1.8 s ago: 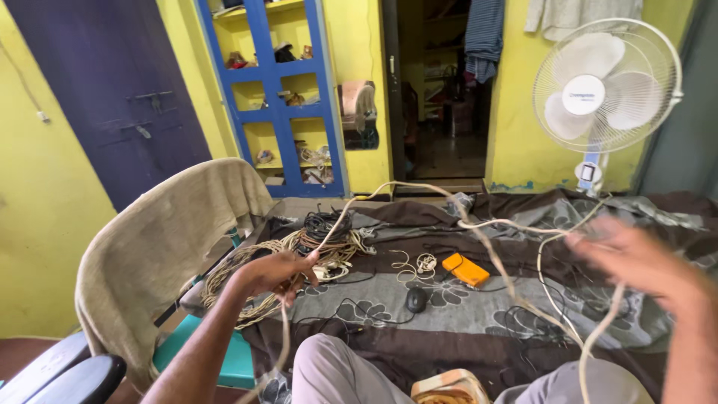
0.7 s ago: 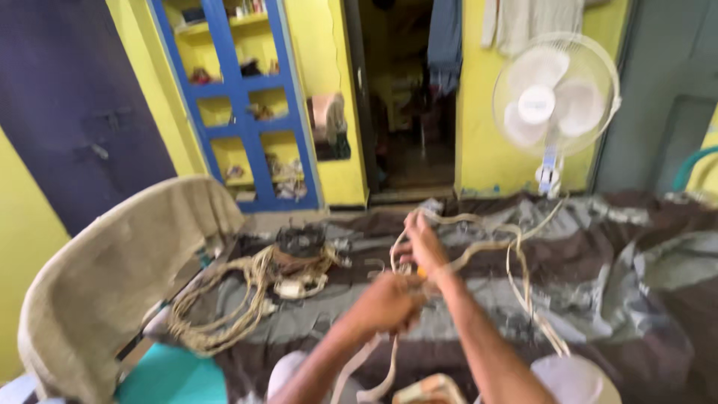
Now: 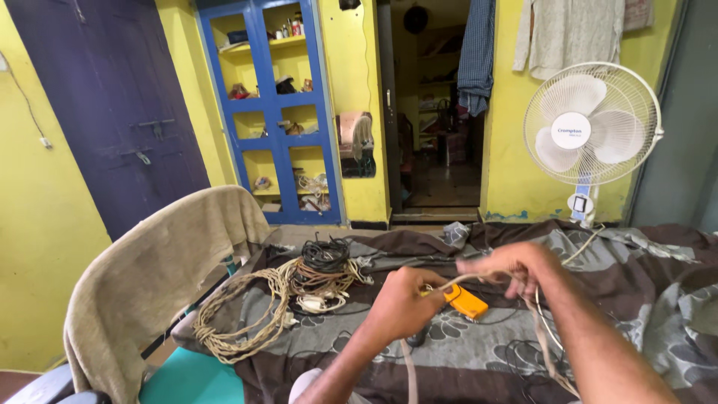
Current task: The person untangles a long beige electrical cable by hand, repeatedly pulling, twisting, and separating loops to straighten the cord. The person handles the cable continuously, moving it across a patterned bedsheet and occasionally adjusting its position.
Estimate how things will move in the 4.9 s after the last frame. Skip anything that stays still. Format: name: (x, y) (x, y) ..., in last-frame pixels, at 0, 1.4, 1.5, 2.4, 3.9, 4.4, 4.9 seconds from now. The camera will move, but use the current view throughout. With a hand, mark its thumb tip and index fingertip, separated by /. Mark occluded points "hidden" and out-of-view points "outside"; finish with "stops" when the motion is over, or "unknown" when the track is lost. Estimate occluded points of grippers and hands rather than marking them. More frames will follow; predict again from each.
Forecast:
long beige electrical cable: (471, 277) (477, 221) (464, 210) (446, 247) (466, 262) (520, 321) (482, 327)
left hand: (444, 295)/(446, 285) (443, 272)/(385, 221) (438, 255)/(371, 203) (374, 188)/(353, 172) (448, 213)/(450, 229) (494, 341)/(487, 338) (480, 319)/(475, 327)
right hand: (470, 264)/(493, 269) (612, 202)/(569, 219) (602, 202)/(560, 222) (492, 275)/(484, 309) (419, 344)/(421, 348) (426, 327)/(424, 315) (469, 300)/(470, 305)

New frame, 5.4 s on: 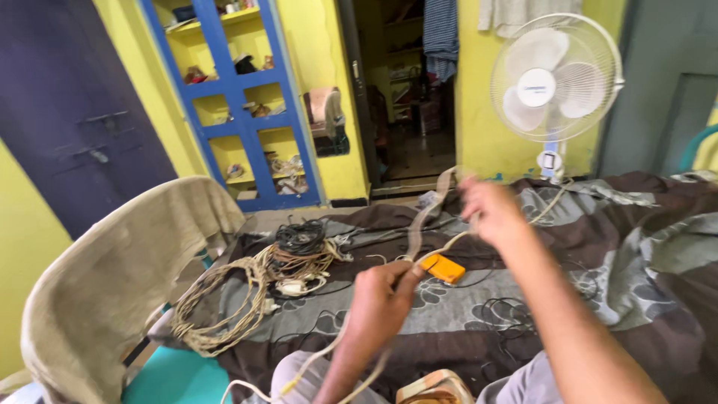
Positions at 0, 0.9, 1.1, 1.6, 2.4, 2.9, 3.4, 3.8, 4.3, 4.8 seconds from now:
long beige electrical cable: (421, 252) (452, 274) (462, 268) (481, 267) (417, 259) (366, 257) (394, 283) (431, 291) (463, 249) (404, 219)
left hand: (420, 270)/(419, 274) (429, 273)/(434, 276) (433, 288)/(432, 298) (404, 291)/(405, 299) (354, 242)/(365, 249) (213, 247)/(208, 262) (398, 306)/(382, 257) (416, 294)/(416, 291) (438, 297)/(435, 312) (327, 251)/(336, 262)
right hand: (469, 187)/(465, 185) (434, 278)/(451, 275) (440, 260)/(466, 240) (650, 155)/(629, 179) (489, 341)/(491, 317) (475, 262)/(493, 271) (394, 273)/(406, 278) (522, 300)/(538, 323) (506, 155)/(550, 170) (487, 280)/(481, 275)

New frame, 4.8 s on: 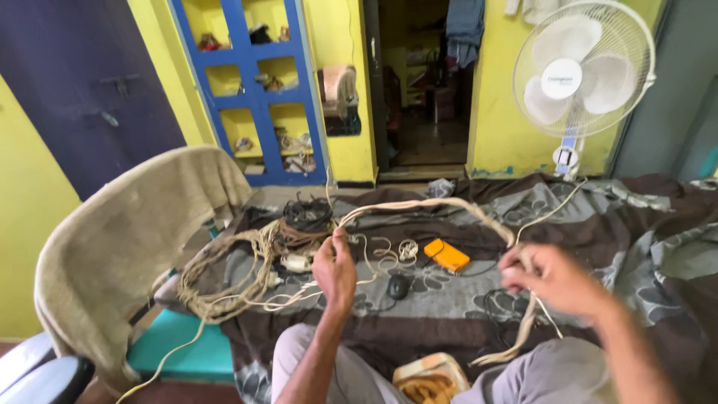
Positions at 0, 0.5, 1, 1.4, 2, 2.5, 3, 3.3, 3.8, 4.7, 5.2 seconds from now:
long beige electrical cable: (415, 204) (349, 152) (327, 149) (333, 158) (315, 152) (311, 157) (323, 166) (313, 178) (295, 195) (328, 197) (321, 224)
left hand: (335, 231)/(342, 243) (423, 285)/(425, 316) (394, 276)/(401, 299) (388, 286)/(389, 290) (405, 294)/(412, 294) (409, 310)/(403, 302) (409, 309)/(411, 289) (425, 331)/(406, 285) (396, 289)/(409, 308) (400, 300)/(372, 291) (448, 291)/(453, 289)
right hand: (495, 271)/(489, 266) (433, 172)/(408, 180) (402, 273)/(392, 280) (409, 279)/(401, 284) (410, 278)/(402, 271) (403, 286)/(395, 279) (425, 287)/(423, 276) (407, 300)/(404, 286) (416, 312)/(408, 302) (428, 282)/(422, 285) (382, 321)/(377, 310)

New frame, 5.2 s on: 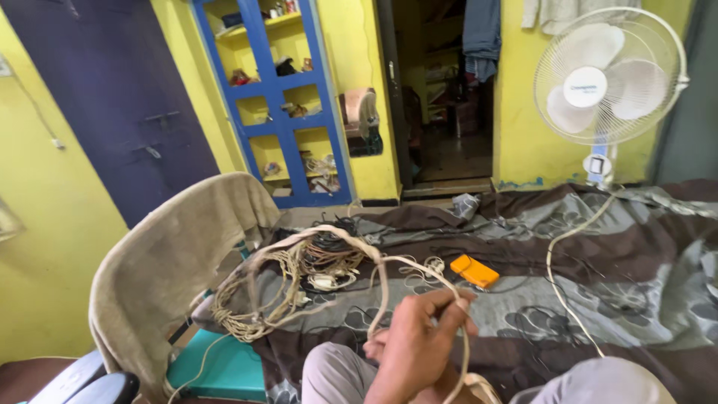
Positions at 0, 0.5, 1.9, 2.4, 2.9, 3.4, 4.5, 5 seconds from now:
long beige electrical cable: (342, 233) (341, 228) (382, 223) (372, 232) (418, 234) (429, 245) (419, 242) (401, 199)
left hand: (468, 294)/(474, 292) (428, 282)/(420, 269) (470, 214)/(474, 233) (469, 261)/(451, 234) (423, 242)/(421, 250) (423, 255)/(412, 251) (423, 264)/(411, 268) (394, 187)/(389, 193)
right hand: (406, 328)/(400, 317) (410, 332)/(412, 340) (438, 297)/(439, 300) (441, 302)/(438, 295) (438, 320)/(434, 310) (517, 258)/(507, 257) (498, 145)/(507, 151) (461, 269)/(466, 281)

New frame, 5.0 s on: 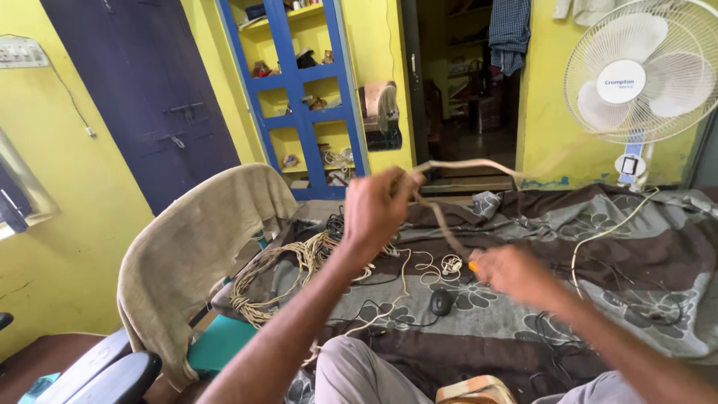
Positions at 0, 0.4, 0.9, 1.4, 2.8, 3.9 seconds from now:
long beige electrical cable: (421, 193) (401, 274) (432, 248) (444, 213) (448, 166) (414, 258)
left hand: (415, 181)/(410, 187) (410, 202)/(409, 236) (463, 273)/(461, 291) (438, 241)/(431, 213) (442, 172)/(435, 185) (418, 290)/(399, 305)
right hand: (479, 267)/(484, 280) (508, 352)/(489, 339) (544, 100)/(543, 115) (557, 76)/(557, 95) (434, 284)/(445, 219) (459, 191)/(471, 189)

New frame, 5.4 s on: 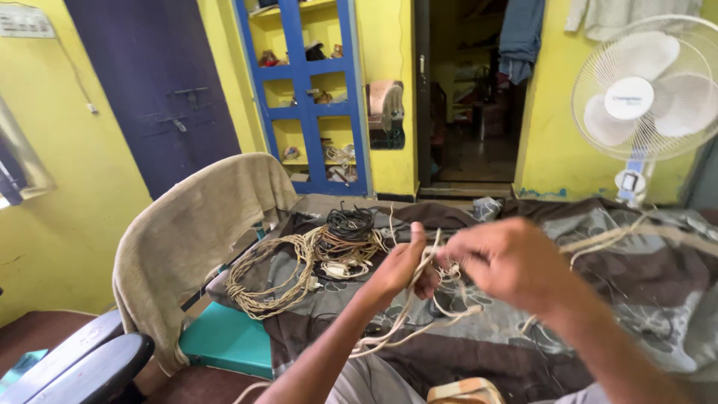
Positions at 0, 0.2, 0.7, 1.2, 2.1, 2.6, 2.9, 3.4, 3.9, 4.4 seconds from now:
long beige electrical cable: (426, 260) (438, 245) (453, 255) (417, 272) (414, 263) (458, 274) (472, 283) (477, 233) (432, 237) (431, 250)
left hand: (418, 230)/(435, 270) (451, 262)/(440, 272) (451, 246)/(442, 272) (431, 223)/(423, 274) (417, 211)/(404, 238) (463, 266)/(448, 268) (481, 310)/(464, 323) (436, 202)/(436, 239) (399, 188)/(403, 218) (394, 187)/(407, 208)
right hand: (454, 257)/(441, 261) (453, 229)/(449, 223) (450, 212)/(450, 206) (440, 245)/(432, 211) (416, 284)/(422, 280) (452, 229)/(449, 225) (453, 239)/(459, 234) (427, 252)/(422, 224) (421, 274)/(446, 268) (464, 275)/(490, 287)

